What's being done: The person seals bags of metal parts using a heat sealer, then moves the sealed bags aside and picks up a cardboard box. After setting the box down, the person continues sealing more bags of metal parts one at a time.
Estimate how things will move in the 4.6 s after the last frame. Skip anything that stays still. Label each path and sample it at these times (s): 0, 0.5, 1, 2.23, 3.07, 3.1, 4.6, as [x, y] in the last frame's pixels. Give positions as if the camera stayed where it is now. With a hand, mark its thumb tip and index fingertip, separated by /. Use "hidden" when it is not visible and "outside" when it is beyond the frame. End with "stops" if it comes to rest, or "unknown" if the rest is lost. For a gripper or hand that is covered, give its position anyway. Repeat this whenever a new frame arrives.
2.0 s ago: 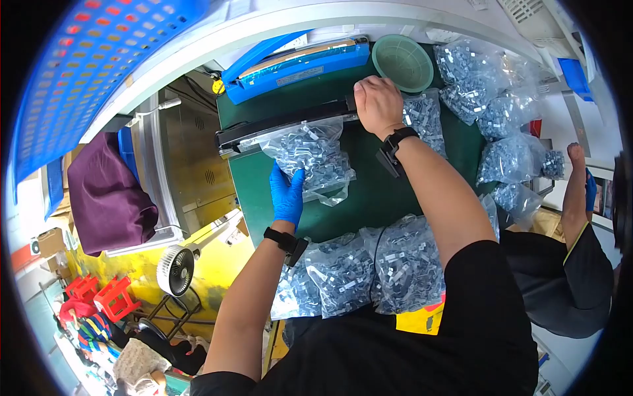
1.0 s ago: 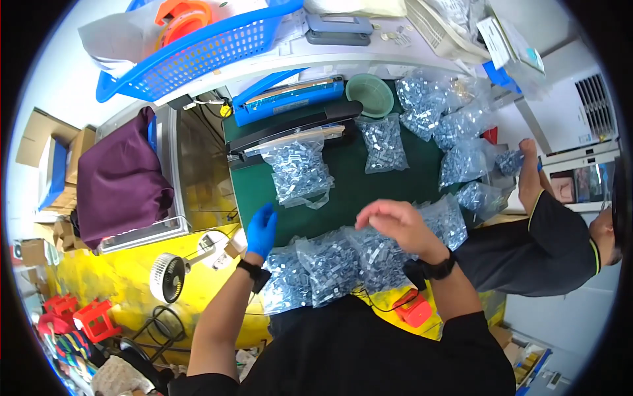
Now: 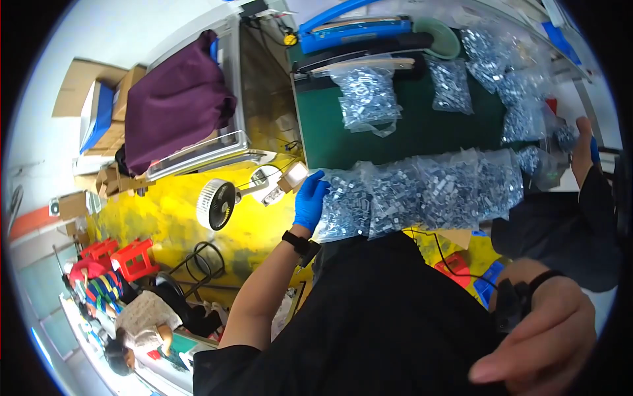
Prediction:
clear bag of metal parts: [367, 94] [367, 94] [367, 94] [362, 97] [363, 94] [364, 94] [452, 80]
left hand: [323, 182]/[323, 173] [325, 180]/[329, 174] [322, 177]/[326, 170] [323, 77]/[325, 78] [324, 78]/[326, 78] [324, 79]/[326, 78] [455, 93]/[445, 82]

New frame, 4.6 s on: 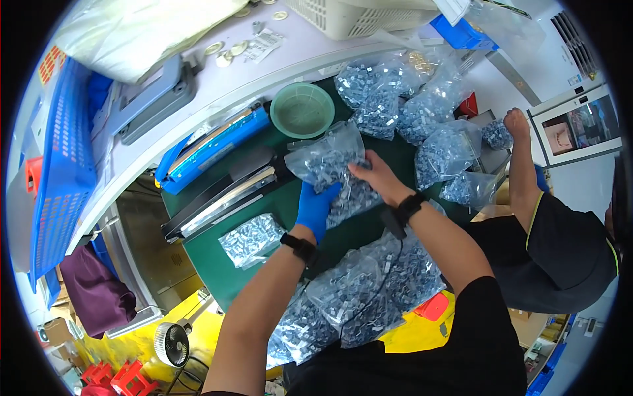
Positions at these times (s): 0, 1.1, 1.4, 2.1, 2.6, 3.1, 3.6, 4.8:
clear bag of metal parts: [376, 116] [381, 114] [394, 121] [250, 268] [250, 281] [256, 282] [258, 285] [249, 280]
left hand: [337, 185]/[324, 170] [295, 251]/[285, 231] [263, 285]/[258, 269] [248, 302]/[245, 292] [236, 284]/[229, 285] [227, 300]/[223, 304] [232, 301]/[228, 303] [262, 287]/[258, 281]
right hand: [350, 165]/[353, 158] [388, 88]/[394, 88] [414, 101]/[415, 105] [258, 278]/[268, 279] [251, 295]/[261, 294] [274, 276]/[283, 273] [284, 275]/[294, 275] [287, 287]/[283, 280]

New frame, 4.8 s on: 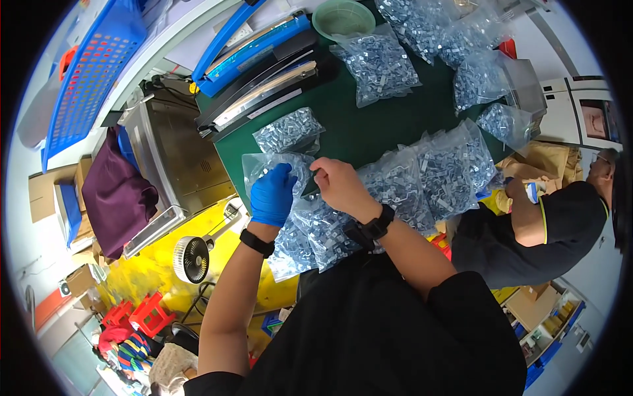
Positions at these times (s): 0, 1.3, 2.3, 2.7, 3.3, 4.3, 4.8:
left hand: [294, 177]/[290, 170] [268, 171]/[268, 162] [246, 188]/[249, 186] [248, 180]/[254, 181] [265, 193]/[259, 188] [254, 185]/[257, 188] [240, 193]/[237, 185]
right hand: [319, 177]/[316, 169] [304, 170]/[305, 166] [306, 160]/[313, 164] [307, 151]/[313, 156] [304, 162]/[306, 160] [309, 154]/[313, 160] [310, 169]/[310, 172]

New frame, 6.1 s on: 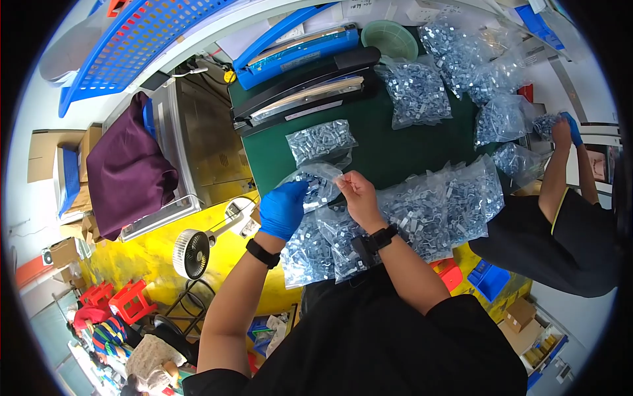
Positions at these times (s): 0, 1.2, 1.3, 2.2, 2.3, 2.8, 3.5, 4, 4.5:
clear bag of metal parts: [315, 186] [313, 185] [311, 185] [315, 152] [314, 146] [312, 134] [311, 130] stops
left hand: [299, 194]/[304, 188] [279, 187]/[278, 190] [282, 189]/[280, 193] [276, 155]/[277, 161] [278, 147]/[280, 153] [276, 122]/[281, 129] [271, 112]/[275, 116] stops
right hand: [338, 183]/[339, 186] [340, 166]/[343, 174] [340, 166]/[343, 173] [353, 128]/[354, 137] [350, 122]/[351, 132] [340, 101]/[342, 110] [336, 91]/[336, 100] [338, 92]/[335, 102] [348, 92]/[351, 101]

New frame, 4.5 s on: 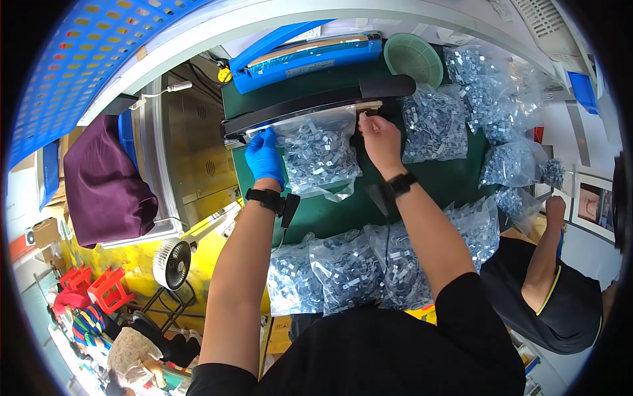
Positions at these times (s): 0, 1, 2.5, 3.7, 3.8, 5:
black heat sealer: [313, 110] [299, 117] [295, 116] [311, 107] stops
left hand: [270, 128]/[275, 132] [266, 132]/[270, 134] [313, 157]/[296, 146] [317, 155]/[300, 144] [317, 154]/[301, 143] [314, 158]/[299, 148]
right hand: [363, 116]/[363, 126] [368, 77]/[372, 79] [365, 76]/[368, 79] [368, 215]/[365, 209] [368, 214]/[365, 209] [355, 122]/[353, 121]

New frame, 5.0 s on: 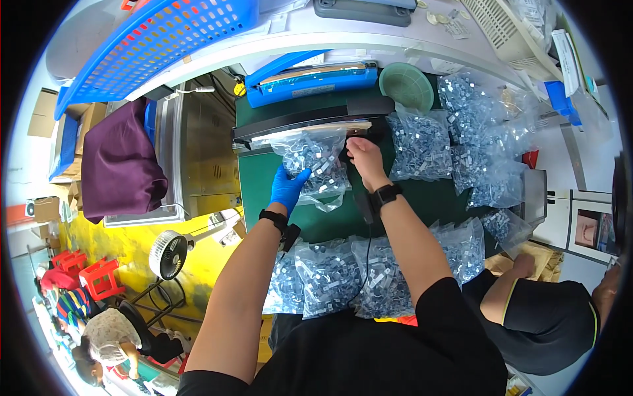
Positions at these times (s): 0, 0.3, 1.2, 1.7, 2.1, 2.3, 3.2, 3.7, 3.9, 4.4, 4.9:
clear bag of metal parts: [314, 160] [309, 162] [310, 162] [310, 162] [314, 165] [312, 160] [368, 202] [395, 198] [410, 202] [403, 201] [403, 201]
left hand: [309, 170]/[297, 161] [306, 170]/[296, 161] [276, 147]/[276, 147] [276, 144]/[275, 147] [285, 160]/[283, 158] [306, 176]/[297, 164] [363, 203]/[360, 196] [394, 202]/[391, 195] [411, 209]/[398, 202] [354, 210]/[352, 208] [290, 235]/[294, 233]
right hand: [347, 141]/[346, 140] [339, 132]/[337, 136] [336, 130]/[338, 131] [336, 143]/[338, 143] [344, 157]/[346, 148] [321, 182]/[329, 159] [379, 210]/[385, 201] [441, 228]/[436, 218] [461, 227]/[457, 218] [500, 197]/[512, 186] [502, 203]/[507, 201]

